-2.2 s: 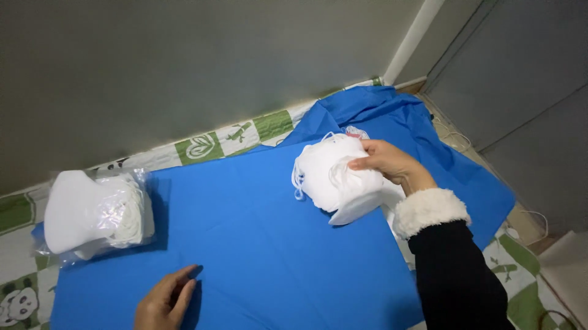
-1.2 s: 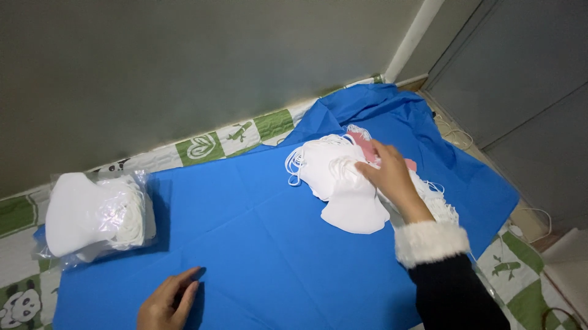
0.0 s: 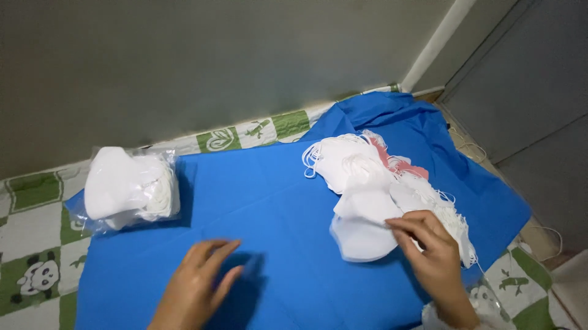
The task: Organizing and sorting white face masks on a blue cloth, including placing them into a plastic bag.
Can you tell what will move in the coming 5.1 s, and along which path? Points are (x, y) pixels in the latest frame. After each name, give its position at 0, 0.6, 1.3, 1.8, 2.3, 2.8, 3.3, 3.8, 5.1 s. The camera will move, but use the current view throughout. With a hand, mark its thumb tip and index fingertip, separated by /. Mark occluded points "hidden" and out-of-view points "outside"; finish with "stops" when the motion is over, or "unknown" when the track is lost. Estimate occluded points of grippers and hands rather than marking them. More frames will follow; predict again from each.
white face mask: (365, 231) (266, 222) (267, 221) (272, 222) (272, 222) (272, 222) hidden hidden hidden
white face mask: hidden (364, 210) (364, 210) (364, 210) (363, 216) (357, 227) (275, 222) (269, 218) (278, 222)
left hand: (239, 273)/(239, 244) (255, 220)/(250, 215) (241, 221)/(235, 218) (244, 216)/(238, 208) (244, 217)/(241, 208) (253, 224)/(247, 189) (262, 224)/(260, 221) (242, 217)/(238, 214) (261, 232)/(259, 210)
right hand: (395, 235)/(388, 224) (286, 216)/(292, 188) (298, 226)/(296, 203) (367, 225)/(397, 204) (369, 226)/(390, 210) (377, 245)/(391, 213) (294, 230)/(292, 209) (289, 221)/(285, 200) (378, 231)/(403, 217)

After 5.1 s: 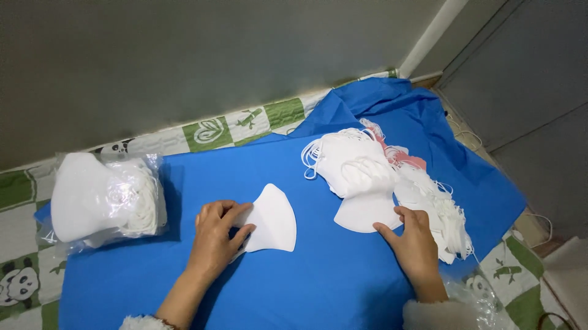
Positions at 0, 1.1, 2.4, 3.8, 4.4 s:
white face mask: (367, 210) (360, 211) (262, 228) (267, 220) (267, 220)
white face mask: hidden hidden (371, 217) (369, 211) (311, 278)
left hand: (253, 231)/(250, 208) (255, 223)/(240, 189) (232, 238)/(229, 228) (234, 228)/(236, 206) (300, 293)/(291, 233)
right hand: (374, 225)/(399, 210) (381, 229)/(387, 213) (287, 232)/(284, 208) (376, 226)/(398, 219) (344, 272)/(341, 238)

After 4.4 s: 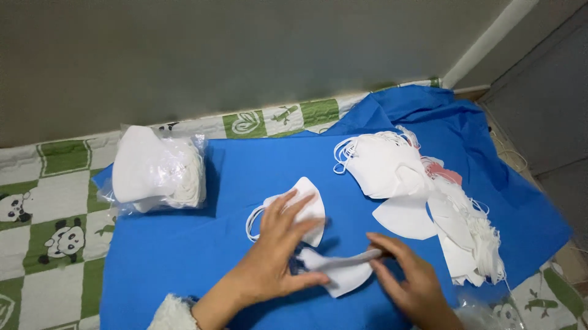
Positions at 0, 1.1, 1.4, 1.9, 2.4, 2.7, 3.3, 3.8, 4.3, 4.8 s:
white face mask: (340, 271) (297, 212) (297, 212) (302, 210) (302, 210) (302, 210) hidden hidden hidden hidden
white face mask: (405, 216) (405, 216) (405, 216) (405, 216) (410, 214) (381, 254) (304, 213) (298, 212) (296, 212) (301, 208)
left hand: (331, 283)/(325, 225) (255, 217)/(257, 202) (263, 217)/(268, 199) (266, 219)/(265, 191) (269, 217)/(267, 191) (306, 238)/(294, 184) (270, 211)/(264, 203) (258, 216)/(257, 203) (255, 211)/(262, 202) (263, 210)/(261, 194)
right hand: (372, 271)/(372, 237) (320, 218)/(316, 198) (320, 215)/(314, 201) (416, 233)/(437, 215) (429, 235)/(441, 231) (418, 261)/(419, 247) (329, 207)/(333, 183) (317, 207)/(316, 188) (314, 208)/(311, 193) (375, 174)/(409, 153)

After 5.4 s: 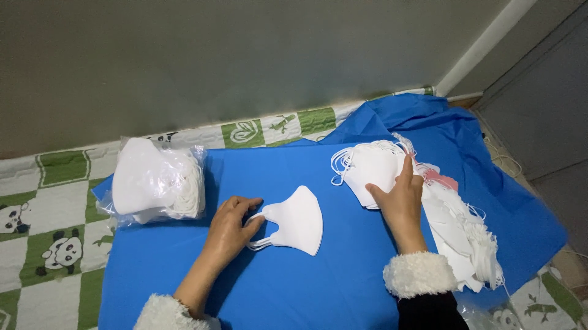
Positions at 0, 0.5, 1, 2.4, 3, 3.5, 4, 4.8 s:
white face mask: (375, 174) (367, 182) (307, 219) (293, 221) (299, 216) (299, 216) (299, 216) hidden
white face mask: hidden hidden hidden hidden hidden (381, 176) (326, 220) (297, 222)
left hand: (262, 221)/(260, 203) (267, 215)/(258, 194) (265, 215)/(275, 204) (264, 222)/(271, 207) (271, 217)/(265, 194) (260, 221)/(270, 201) (285, 242)/(271, 181) (257, 222)/(256, 208)
right hand: (371, 185)/(409, 159) (380, 192)/(407, 159) (344, 220)/(339, 201) (314, 225)/(312, 206) (388, 184)/(420, 166) (390, 185)/(406, 153) (350, 239)/(345, 205) (313, 229)/(315, 202)

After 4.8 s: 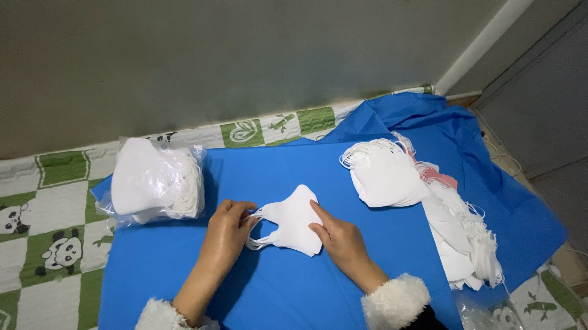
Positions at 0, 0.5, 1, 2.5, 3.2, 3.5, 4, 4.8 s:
left hand: (255, 221)/(254, 208) (257, 224)/(260, 208) (259, 223)/(259, 202) (258, 225)/(264, 217) (261, 229)/(260, 205) (255, 220)/(260, 209) (266, 222)/(256, 197) (268, 222)/(257, 199)
right hand: (312, 228)/(313, 201) (310, 227)/(314, 203) (398, 186)/(418, 173) (327, 221)/(327, 198) (318, 220)/(314, 203) (318, 218)/(311, 203) (396, 189)/(420, 181) (392, 192)/(405, 193)

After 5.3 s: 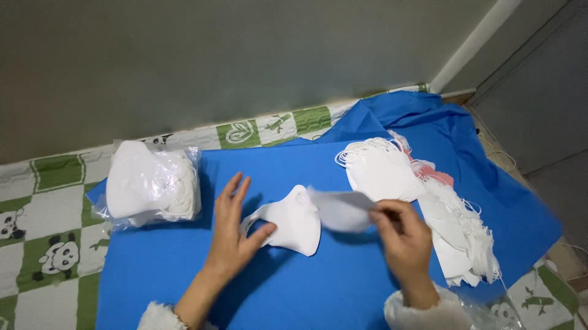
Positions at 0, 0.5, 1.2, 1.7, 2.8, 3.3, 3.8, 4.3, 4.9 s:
white face mask: (342, 210) (298, 223) (293, 222) (297, 223) (297, 223) hidden hidden hidden hidden
white face mask: hidden hidden hidden hidden (357, 198) (300, 222) (294, 223) (292, 223) (298, 223)
left hand: (276, 227)/(251, 180) (258, 226)/(258, 220) (253, 227)/(255, 212) (260, 228)/(256, 208) (268, 222)/(248, 183) (257, 224)/(259, 219) (256, 228)/(255, 207) (255, 225)/(259, 213) (264, 228)/(257, 205)
right hand: (372, 218)/(376, 205) (317, 224)/(320, 198) (314, 220)/(308, 207) (381, 193)/(387, 183) (378, 208)/(384, 200) (321, 225)/(324, 199) (314, 225)/(311, 207) (316, 226)/(309, 211) (390, 197)/(420, 190)

